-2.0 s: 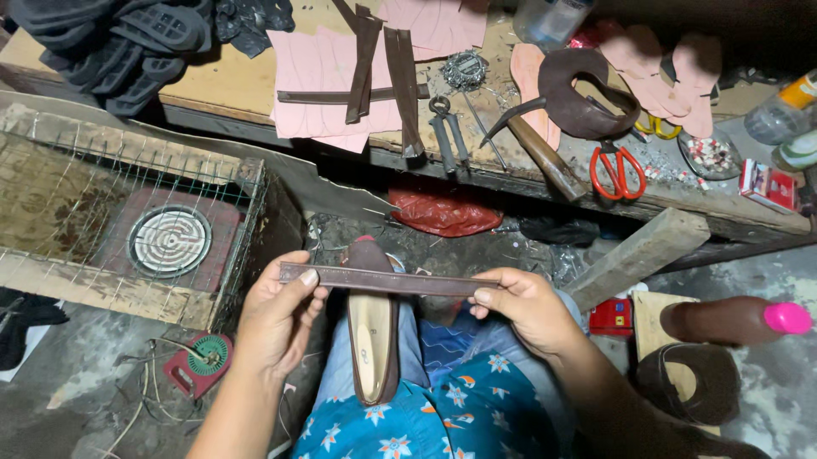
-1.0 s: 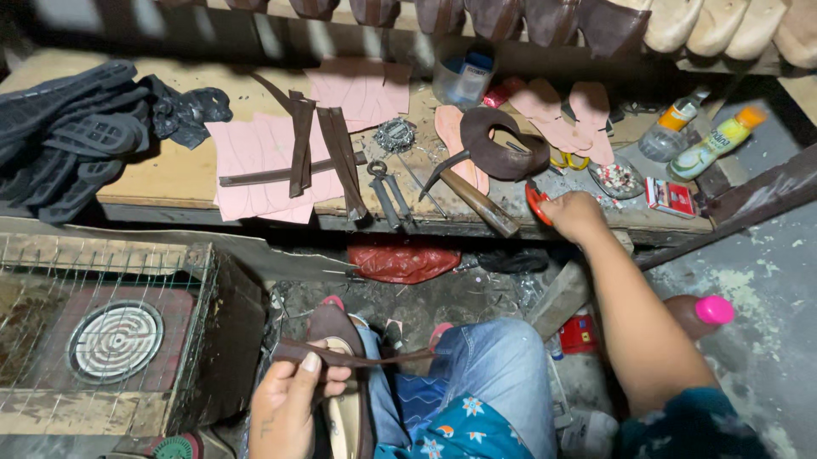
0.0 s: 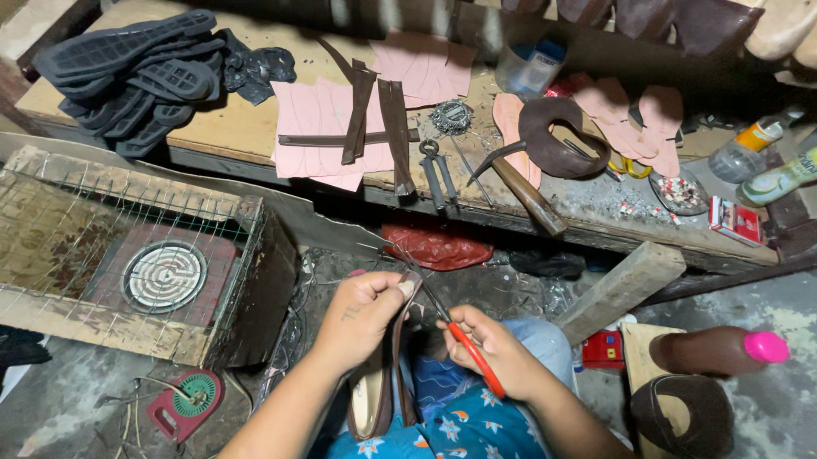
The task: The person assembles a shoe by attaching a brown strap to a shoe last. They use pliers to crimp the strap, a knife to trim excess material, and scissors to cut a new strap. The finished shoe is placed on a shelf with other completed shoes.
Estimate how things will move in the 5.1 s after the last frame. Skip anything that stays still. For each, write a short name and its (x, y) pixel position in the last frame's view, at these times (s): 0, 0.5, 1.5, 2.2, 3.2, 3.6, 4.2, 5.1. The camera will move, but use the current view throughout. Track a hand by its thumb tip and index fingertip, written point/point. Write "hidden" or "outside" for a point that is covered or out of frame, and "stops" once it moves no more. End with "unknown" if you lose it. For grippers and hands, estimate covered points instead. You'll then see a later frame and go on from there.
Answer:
brown leather strap: (398, 344) (405, 320) (323, 273) (309, 285) (358, 311) (360, 328) (375, 338) (395, 385)
brown shoe on wooden last: (370, 382) (370, 382) (370, 382) (370, 382) (370, 382) (370, 382) (363, 355) (378, 390)
red-handled scissors: (460, 334) (452, 328) (432, 326) (466, 255) (527, 166) stops
left hand: (409, 287)/(417, 300) (368, 251)/(374, 269) (380, 271)/(396, 277) (375, 291)/(385, 296) (332, 299)/(338, 298) (314, 316)/(312, 315) (342, 352)/(347, 354) (353, 378)/(403, 376)
right hand: (448, 351)/(441, 328) (444, 351)/(445, 327) (422, 345)/(419, 321) (460, 276)/(483, 266) (416, 338)/(414, 334) (421, 330)/(421, 344) (410, 347)/(400, 360) (415, 370)/(402, 369)

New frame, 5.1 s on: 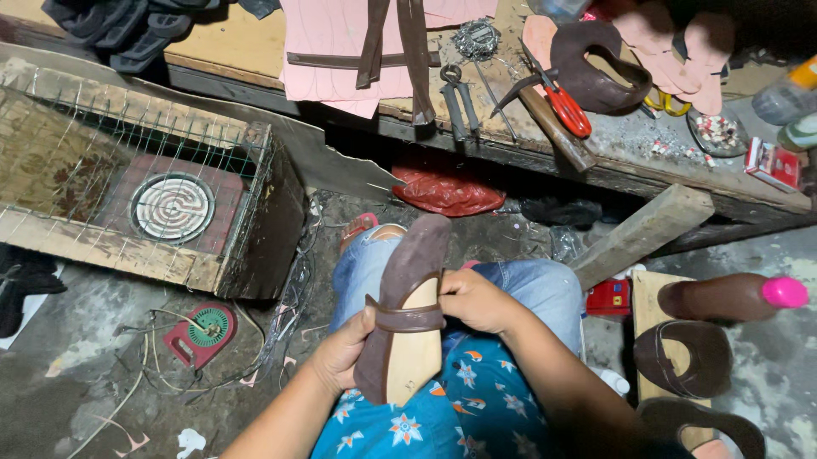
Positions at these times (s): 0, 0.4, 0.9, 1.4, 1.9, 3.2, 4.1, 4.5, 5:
brown leather strap: (408, 319) (408, 309) (440, 279) (447, 278) (441, 276) (434, 271) (438, 277) (439, 280) hidden
brown shoe on wooden last: (403, 310) (404, 309) (500, 262) (489, 270) (483, 268) (475, 262) (473, 266) (482, 270) (504, 275)
left hand: (368, 310)/(416, 311) (367, 310)/(402, 285) (443, 288)/(449, 219) (437, 284)/(451, 218) (447, 292)/(448, 223) (446, 289)/(440, 244) (444, 293)/(435, 265) (446, 293)/(433, 269) (450, 281)/(444, 273)
right hand: (429, 307)/(415, 305) (434, 302)/(423, 294) (439, 310)/(434, 308) (461, 279)/(463, 273) (471, 248)/(466, 233) (468, 252)/(460, 245) (465, 278)/(455, 268) (470, 276)/(456, 263) (473, 272)/(453, 257)

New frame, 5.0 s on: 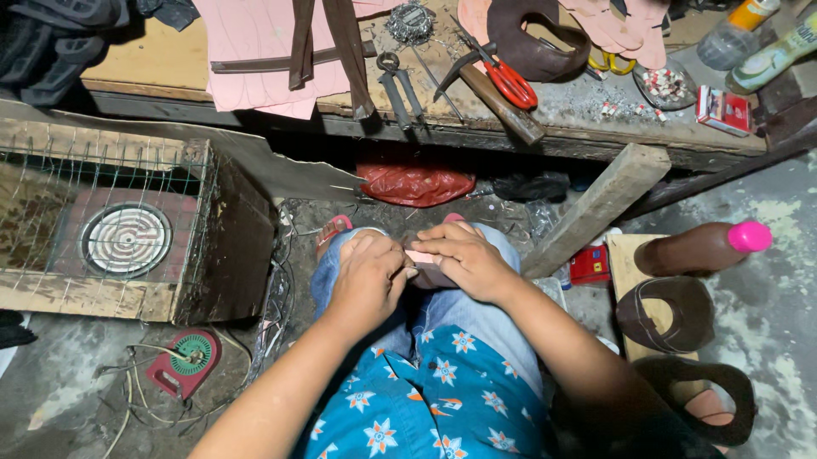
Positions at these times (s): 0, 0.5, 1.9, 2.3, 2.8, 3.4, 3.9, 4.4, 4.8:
wooden-handled hammer: (493, 98) (493, 98) (491, 82) (461, 78) (477, 261) (499, 297) (447, 283) (496, 281) (450, 278)
left hand: (413, 273)/(406, 266) (408, 274)/(394, 238) (412, 270)/(407, 237) (411, 269)/(408, 234) (423, 276)/(408, 229) (421, 283)/(388, 222) stops
right hand: (439, 261)/(417, 247) (432, 280)/(423, 251) (509, 114)/(515, 76) (476, 106)/(479, 86) (477, 297)/(479, 270) (482, 327)/(483, 305) (462, 314)/(475, 302) (485, 315)/(491, 297) (468, 300)/(477, 297)

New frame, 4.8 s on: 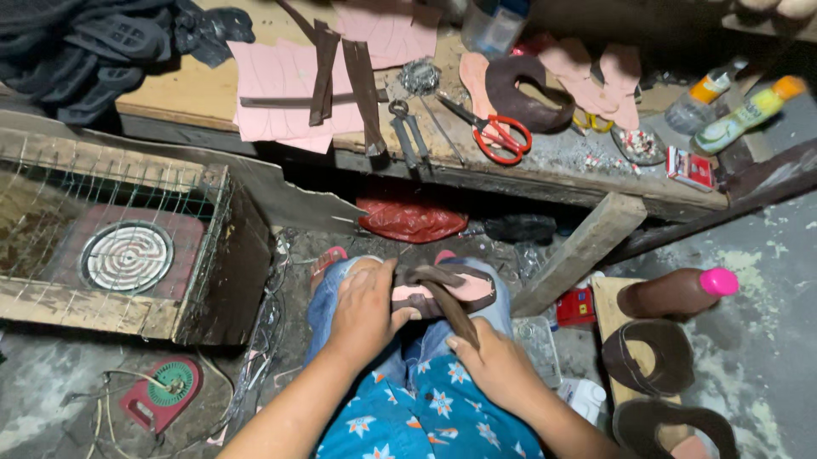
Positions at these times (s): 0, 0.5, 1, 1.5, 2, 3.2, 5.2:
brown leather strap: (411, 300) (422, 301) (397, 265) (381, 267) (397, 295) (393, 262) (501, 130)
brown shoe on wooden last: (425, 292) (437, 292) (395, 273) (378, 284) (396, 301) (388, 268) (494, 137)
wooden-handled hammer: (449, 307) (483, 314) (516, 339) (477, 289) (499, 151) (479, 68) (479, 68)
left hand: (413, 316)/(391, 257) (414, 315)/(412, 259) (354, 250)/(405, 254) (343, 259)/(399, 278) (390, 304)/(403, 279) (368, 263)/(377, 233) (460, 358)/(471, 318)
right hand: (464, 331)/(471, 329) (479, 351)/(483, 355) (511, 356)/(497, 349) (472, 317)/(463, 310) (498, 198)/(520, 167) (451, 213)/(409, 226) (552, 213)/(509, 188)

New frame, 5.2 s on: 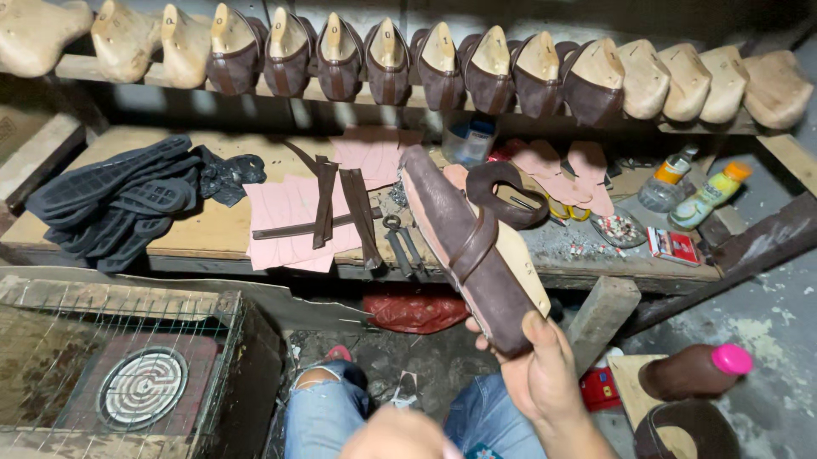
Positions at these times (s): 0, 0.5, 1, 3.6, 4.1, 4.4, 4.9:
brown shoe on wooden last: (472, 251) (466, 265) (490, 247) hidden hidden outside outside
bare wooden shoe last: hidden hidden hidden hidden (527, 146) (369, 337) (324, 368)
right hand: (534, 319)/(494, 292) (517, 313)/(488, 299) (529, 294)/(505, 279) unknown

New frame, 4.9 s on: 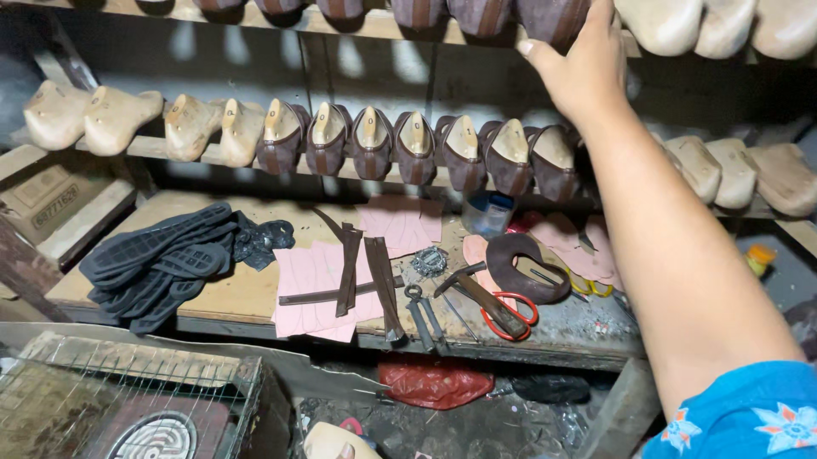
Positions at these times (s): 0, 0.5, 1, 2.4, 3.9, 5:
bare wooden shoe last: (338, 444) outside outside outside outside outside
loose brown leather shoe upper: (526, 268) (526, 268) (526, 268) (536, 248) (490, 392) (571, 382)
pair of pink insoles: (476, 258) (476, 258) (476, 258) (476, 258) (425, 414) (408, 410)
left hand: (331, 397)/(355, 392) (342, 438)/(357, 431) (369, 454)/(383, 440) outside outside/(445, 431) outside/(408, 432)

